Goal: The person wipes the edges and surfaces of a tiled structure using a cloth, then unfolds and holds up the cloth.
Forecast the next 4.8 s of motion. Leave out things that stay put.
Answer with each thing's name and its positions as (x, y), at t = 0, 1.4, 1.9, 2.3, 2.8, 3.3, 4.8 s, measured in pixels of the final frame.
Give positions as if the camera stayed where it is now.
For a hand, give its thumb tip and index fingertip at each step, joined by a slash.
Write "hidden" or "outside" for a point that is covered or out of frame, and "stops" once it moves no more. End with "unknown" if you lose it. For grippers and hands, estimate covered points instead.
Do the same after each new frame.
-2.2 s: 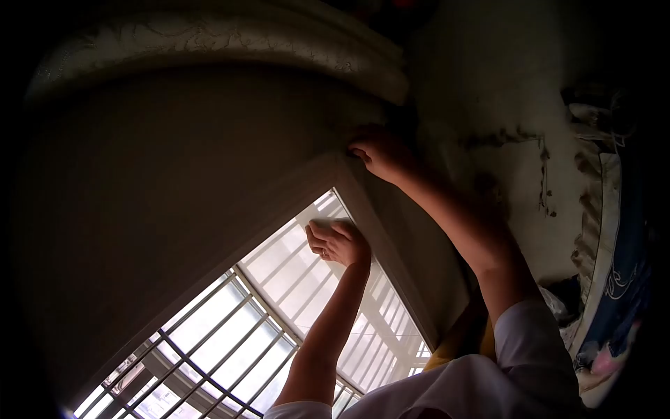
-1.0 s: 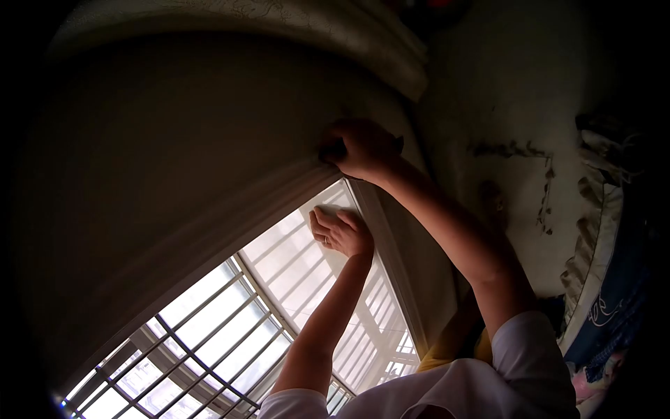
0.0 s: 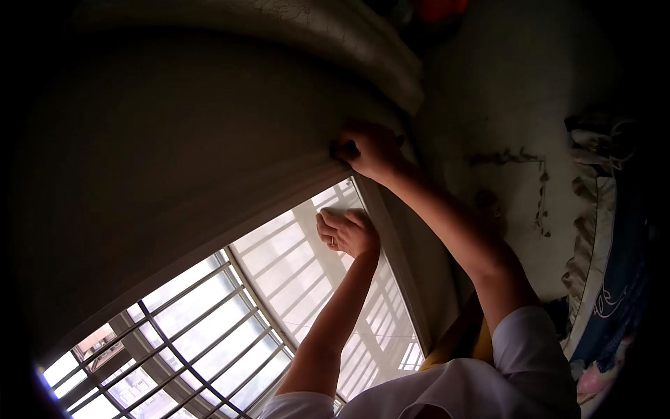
dark brown cloth: (345, 151) (334, 183) (374, 174) (368, 170) (358, 172) (355, 181) (361, 182)
right hand: (337, 153)/(337, 146) (334, 180)/(332, 173) (370, 167)/(372, 162) (361, 165)/(362, 161) (353, 169)/(354, 166) (360, 182)/(359, 180) (349, 176)/(355, 153)

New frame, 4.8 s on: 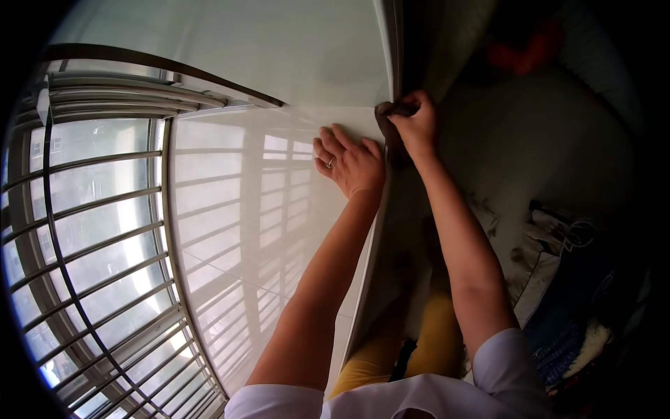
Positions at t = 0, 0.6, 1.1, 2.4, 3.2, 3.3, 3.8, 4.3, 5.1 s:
dark brown cloth: (390, 124) (396, 125) (398, 124) (394, 133) (333, 211) (318, 216) (340, 123) (389, 107) (361, 108)
left hand: (362, 139)/(331, 125) (331, 198)/(310, 177) (327, 198)/(307, 179) unknown
right hand: (385, 111)/(403, 96) (386, 108)/(400, 95) (389, 109)/(398, 92) (371, 108)/(385, 97) (326, 192)/(333, 184) (317, 195)/(310, 196) (331, 201)/(320, 180) stops

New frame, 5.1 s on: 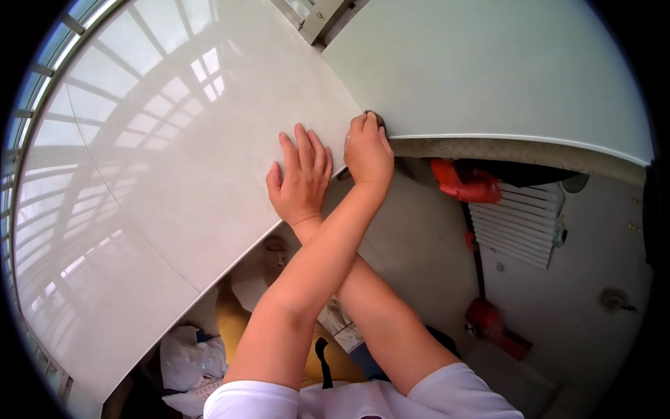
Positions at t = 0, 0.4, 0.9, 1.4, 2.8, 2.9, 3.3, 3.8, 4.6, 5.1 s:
dark brown cloth: (376, 122) (393, 171) (412, 166) (406, 164) (372, 162) (372, 156) (366, 154) stops
left hand: (377, 126)/(374, 118) (369, 137)/(366, 128) (402, 144)/(392, 139) (391, 140)/(387, 143) (289, 140)/(280, 126) (282, 138)/(272, 121) (281, 140)/(272, 118) (284, 139)/(276, 115) (264, 141)/(265, 119) (269, 140)/(269, 115)
right hand: (278, 167)/(285, 136) (278, 166)/(285, 135) (278, 167)/(284, 136) (279, 167)/(286, 135) (399, 144)/(394, 142) (391, 137)/(393, 141) (384, 128)/(386, 136) (386, 131)/(388, 140) (382, 134)/(384, 139) (388, 140)/(387, 148)

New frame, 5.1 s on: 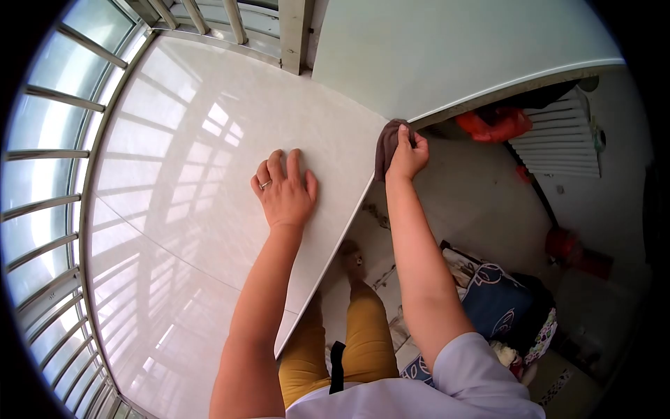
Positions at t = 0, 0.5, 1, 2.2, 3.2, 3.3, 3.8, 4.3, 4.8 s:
dark brown cloth: (387, 146) (386, 144) (379, 157) (374, 144) (374, 142) (374, 142) (374, 141) (376, 156) (373, 152)
right hand: (404, 125)/(407, 132) (400, 124)/(404, 131) (389, 131)/(392, 135) (384, 117)/(392, 126) (387, 119)/(395, 123) (386, 119)/(400, 125) (384, 117)/(413, 124) (390, 129)/(395, 137) (397, 125)/(404, 131)

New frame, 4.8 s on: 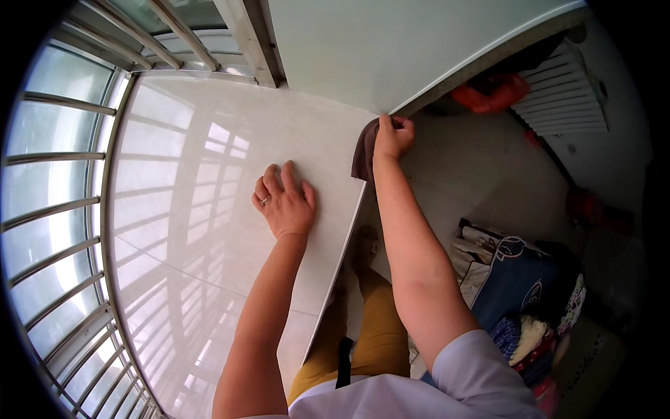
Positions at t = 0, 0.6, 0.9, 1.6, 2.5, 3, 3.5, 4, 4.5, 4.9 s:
right hand: (384, 115)/(393, 120) (377, 115)/(391, 116) (379, 115)/(391, 112) (381, 113)/(390, 115) (381, 118)/(392, 118) (376, 115)/(385, 117) (384, 121)/(389, 118) (379, 115)/(384, 116) (378, 127)/(384, 126) (370, 110)/(382, 112)

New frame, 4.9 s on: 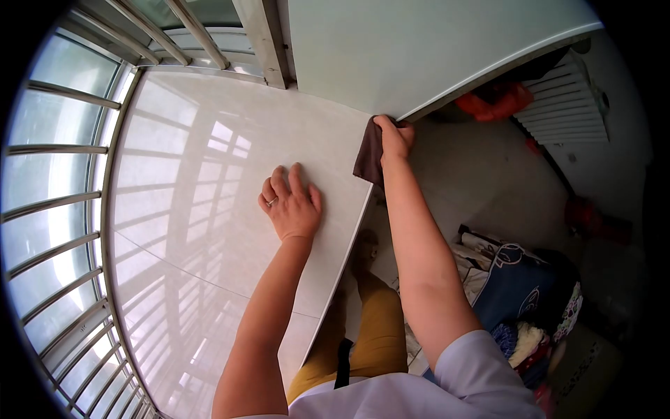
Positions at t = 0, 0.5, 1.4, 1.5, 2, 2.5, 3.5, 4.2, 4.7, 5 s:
dark brown cloth: (370, 151) (383, 173) (341, 114) (361, 121) (349, 113) (413, 159) (390, 131) (388, 126) (388, 168) (394, 148)
right hand: (378, 115)/(389, 117) (393, 138)/(407, 140) (350, 129)/(341, 114) (367, 136)/(359, 120) (339, 125)/(332, 110) (415, 168)/(416, 150) (394, 145)/(388, 126) (393, 142)/(383, 120) (400, 140)/(391, 122) (392, 127)/(408, 122)

